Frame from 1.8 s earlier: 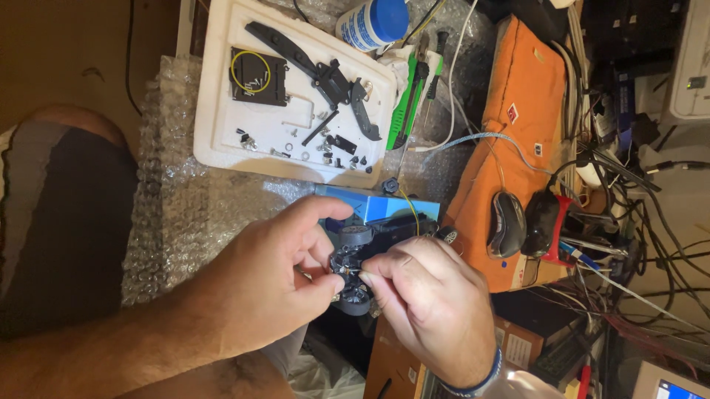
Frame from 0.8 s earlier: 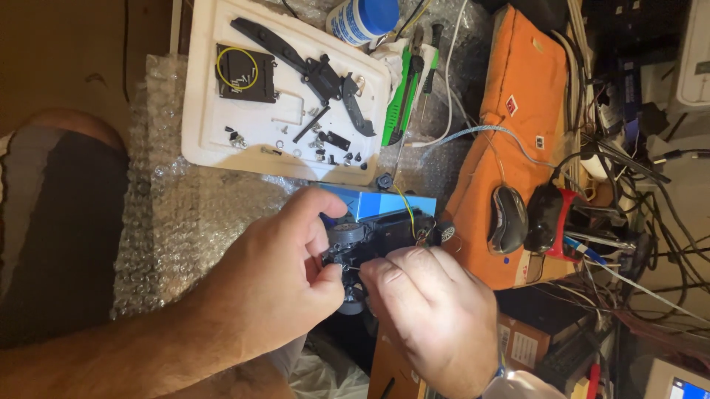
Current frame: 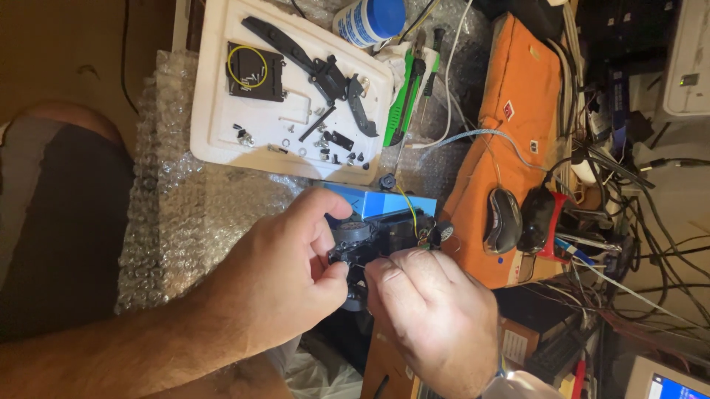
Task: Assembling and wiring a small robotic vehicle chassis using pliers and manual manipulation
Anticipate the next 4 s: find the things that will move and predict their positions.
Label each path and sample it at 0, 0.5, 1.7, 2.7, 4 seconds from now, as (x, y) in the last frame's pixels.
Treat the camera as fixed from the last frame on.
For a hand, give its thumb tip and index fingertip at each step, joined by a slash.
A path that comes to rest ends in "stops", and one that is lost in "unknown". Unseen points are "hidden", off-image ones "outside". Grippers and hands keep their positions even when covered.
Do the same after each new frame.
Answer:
black robot car chassis: (379, 242) (379, 242) (384, 240) (381, 239) (392, 257)
left hand: (333, 268)/(348, 221) (337, 271)/(346, 226) (333, 270)/(348, 224) (330, 270)/(345, 221) (351, 357)/(321, 369)
right hand: (371, 282)/(374, 269) (368, 276)/(376, 273) (378, 285)/(375, 267) (366, 288)/(369, 267) (358, 352)/(356, 351)

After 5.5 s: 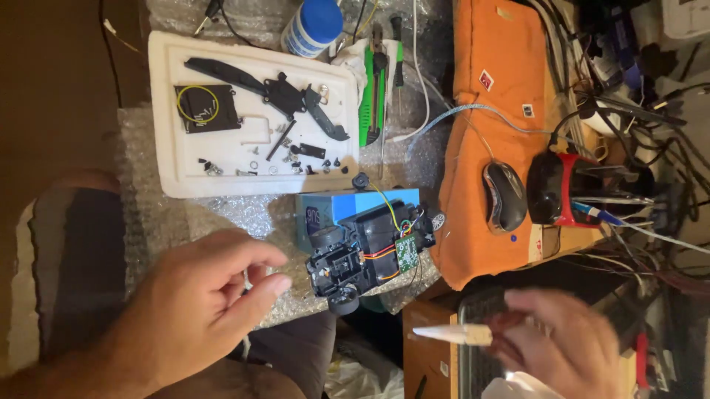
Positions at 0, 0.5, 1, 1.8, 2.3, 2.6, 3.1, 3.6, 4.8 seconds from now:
red-handled needle-nose pliers: (486, 335) (412, 276) (402, 270) (417, 291) (427, 327) (427, 325) (458, 323) (466, 303) hidden
small bent metal wire: hidden hidden hidden hidden (337, 301) (338, 297) (338, 319) (340, 338) (305, 311)
left hand: (281, 284)/(280, 274) (309, 295)/(297, 304) (311, 298)/(295, 308) (297, 289)/(287, 301) (333, 299)/(321, 336) (333, 296)/(316, 326) (326, 326)/(307, 332) (336, 334)/(311, 343) (292, 317)/(265, 322)
right hand: (487, 344)/(497, 311) (446, 267)/(455, 262) (439, 266)/(444, 246) (442, 276)/(468, 278) (476, 306)/(470, 311) (466, 301)/(475, 290) (474, 314)/(479, 301) (481, 309)/(497, 279) (342, 302)/(355, 309)

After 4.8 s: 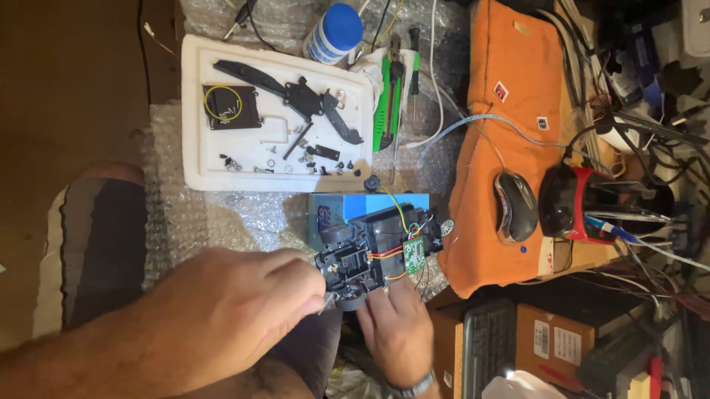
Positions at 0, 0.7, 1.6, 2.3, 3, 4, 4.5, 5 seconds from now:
small bent metal wire: (330, 301) hidden (365, 354) (360, 358) (381, 374) (370, 376) (365, 383) (360, 391)
left hand: (318, 306)/(292, 309) (346, 364)/(327, 363) (345, 345)/(327, 364) (334, 353)/(327, 372) (365, 384)/(337, 395) (351, 384)/(337, 393) (340, 385)/outside outside
right hand: (360, 302)/(373, 309) (370, 371)/(370, 352) (369, 364)/(371, 344) (362, 366)/(366, 357) (377, 375)/(376, 373) (365, 379)/(367, 384) outside/(357, 395) (367, 387)/(365, 391)

